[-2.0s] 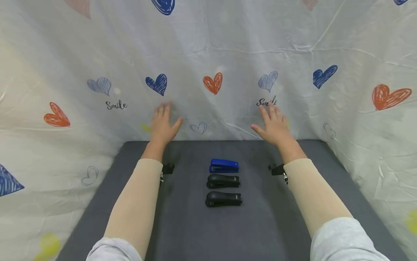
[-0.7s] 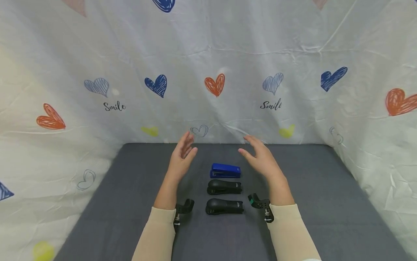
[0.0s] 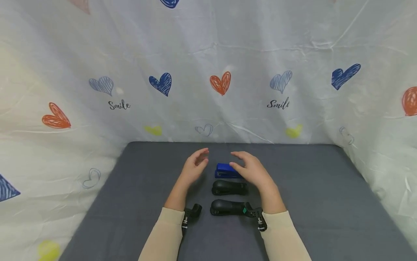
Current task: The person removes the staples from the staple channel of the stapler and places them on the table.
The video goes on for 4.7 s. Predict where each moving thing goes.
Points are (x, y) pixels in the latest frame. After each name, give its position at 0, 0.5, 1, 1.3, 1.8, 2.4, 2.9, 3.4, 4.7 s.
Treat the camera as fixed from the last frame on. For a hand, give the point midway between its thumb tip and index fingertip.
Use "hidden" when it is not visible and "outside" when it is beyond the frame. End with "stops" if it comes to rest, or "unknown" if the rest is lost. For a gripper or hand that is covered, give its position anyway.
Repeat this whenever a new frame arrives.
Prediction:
blue stapler: (226, 171) (224, 170) (225, 170) (225, 170) (228, 170) (232, 172) (234, 173) (236, 173) (240, 173)
left hand: (206, 155) (213, 168) (216, 172) stops
right hand: (229, 159) (225, 167) (227, 168) (227, 167) (231, 165) (237, 161) (242, 161) (248, 162) (263, 171)

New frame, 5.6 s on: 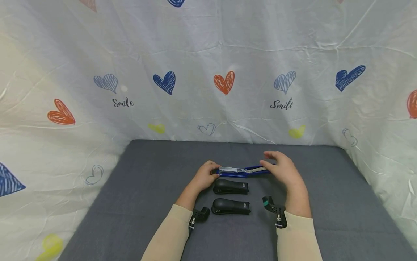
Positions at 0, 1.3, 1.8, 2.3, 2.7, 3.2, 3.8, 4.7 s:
blue stapler: (242, 173) (233, 174) (232, 173) (232, 174) (232, 174) (234, 174) (238, 173) (242, 173)
silver strip of staples: hidden (232, 169) (232, 169) (231, 169) (230, 168) (232, 168) (236, 163) (254, 156)
right hand: (262, 157) (235, 170) (235, 172) (234, 169) (231, 166) (233, 166) (238, 162) (258, 155)

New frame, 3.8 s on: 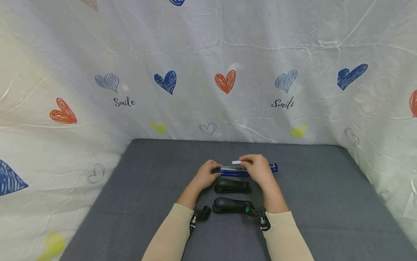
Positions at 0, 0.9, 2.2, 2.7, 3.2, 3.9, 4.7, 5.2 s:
silver strip of staples: (237, 162) (255, 155) (283, 159) (285, 168) (282, 174) stops
right hand: (239, 161) (259, 155) (287, 159) (289, 168) (287, 173) (287, 172) (283, 153) (266, 152)

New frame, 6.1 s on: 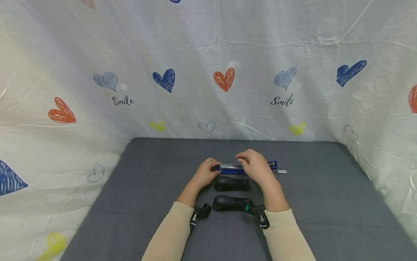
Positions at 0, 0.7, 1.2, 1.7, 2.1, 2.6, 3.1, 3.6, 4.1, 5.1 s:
blue stapler: (238, 170) (227, 171) (227, 171) (227, 171) (226, 171) (225, 171) (227, 171) (238, 171) (241, 170) (243, 170)
silver strip of staples: (225, 166) (225, 166) (225, 166) (225, 166) (224, 165) (223, 165) (224, 163) (233, 156) (246, 153) (274, 152)
right hand: (236, 159) (228, 169) (228, 168) (228, 169) (226, 165) (223, 163) (225, 161) (235, 157) (249, 152) (279, 151)

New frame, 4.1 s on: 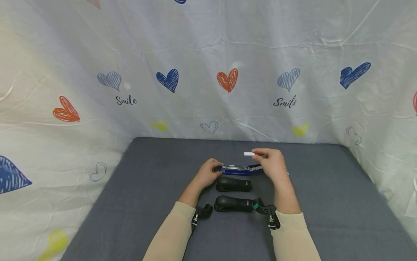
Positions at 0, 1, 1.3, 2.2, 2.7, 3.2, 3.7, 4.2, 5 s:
silver strip of staples: (249, 154) (277, 154) (284, 155) (296, 166) (295, 172) stops
right hand: (252, 153) (281, 152) (288, 154) (302, 167) (300, 170) (301, 172) (299, 166) (285, 155) (245, 159)

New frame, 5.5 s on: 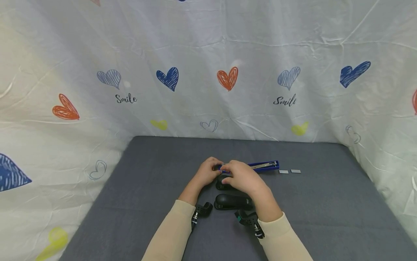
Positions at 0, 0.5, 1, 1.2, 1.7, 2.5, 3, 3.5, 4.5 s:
blue stapler: (253, 167) (251, 167) (240, 170) stops
black stapler: (225, 185) (225, 185) (229, 184) (226, 184) (224, 183) (237, 186) (241, 187) stops
left hand: (222, 167) (218, 167) (217, 182) (220, 187) (220, 186) stops
right hand: (220, 176) (220, 181) (221, 181) (220, 183) (220, 181) (238, 170) (251, 168) (267, 174) (273, 168)

